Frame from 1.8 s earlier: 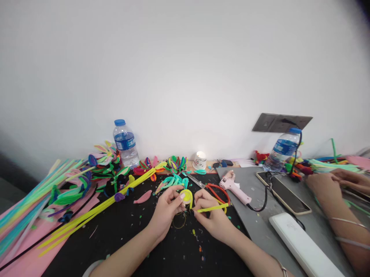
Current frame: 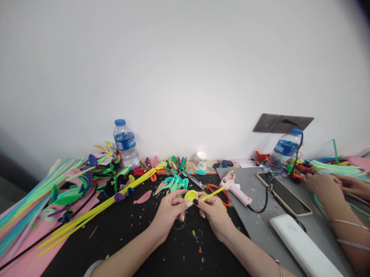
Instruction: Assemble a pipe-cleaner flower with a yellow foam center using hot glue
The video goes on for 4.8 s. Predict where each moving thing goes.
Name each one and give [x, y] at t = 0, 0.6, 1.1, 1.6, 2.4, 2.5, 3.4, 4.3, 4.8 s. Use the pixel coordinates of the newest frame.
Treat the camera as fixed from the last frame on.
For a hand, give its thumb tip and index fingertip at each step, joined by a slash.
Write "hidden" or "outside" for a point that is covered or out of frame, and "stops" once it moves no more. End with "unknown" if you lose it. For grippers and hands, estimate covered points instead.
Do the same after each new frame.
coiled yellow pipe cleaner with tail: [192, 196] [193, 199] [211, 181] [211, 183] [195, 203] [196, 203] [193, 206] stops
left hand: [192, 201]/[189, 193] [193, 211]/[191, 195] [176, 190]/[175, 185] unknown
right hand: [194, 201]/[194, 208] [198, 198]/[197, 203] [216, 185]/[216, 188] [216, 185]/[216, 189] [202, 202]/[201, 206] [202, 202]/[202, 206] [198, 208]/[200, 210] stops

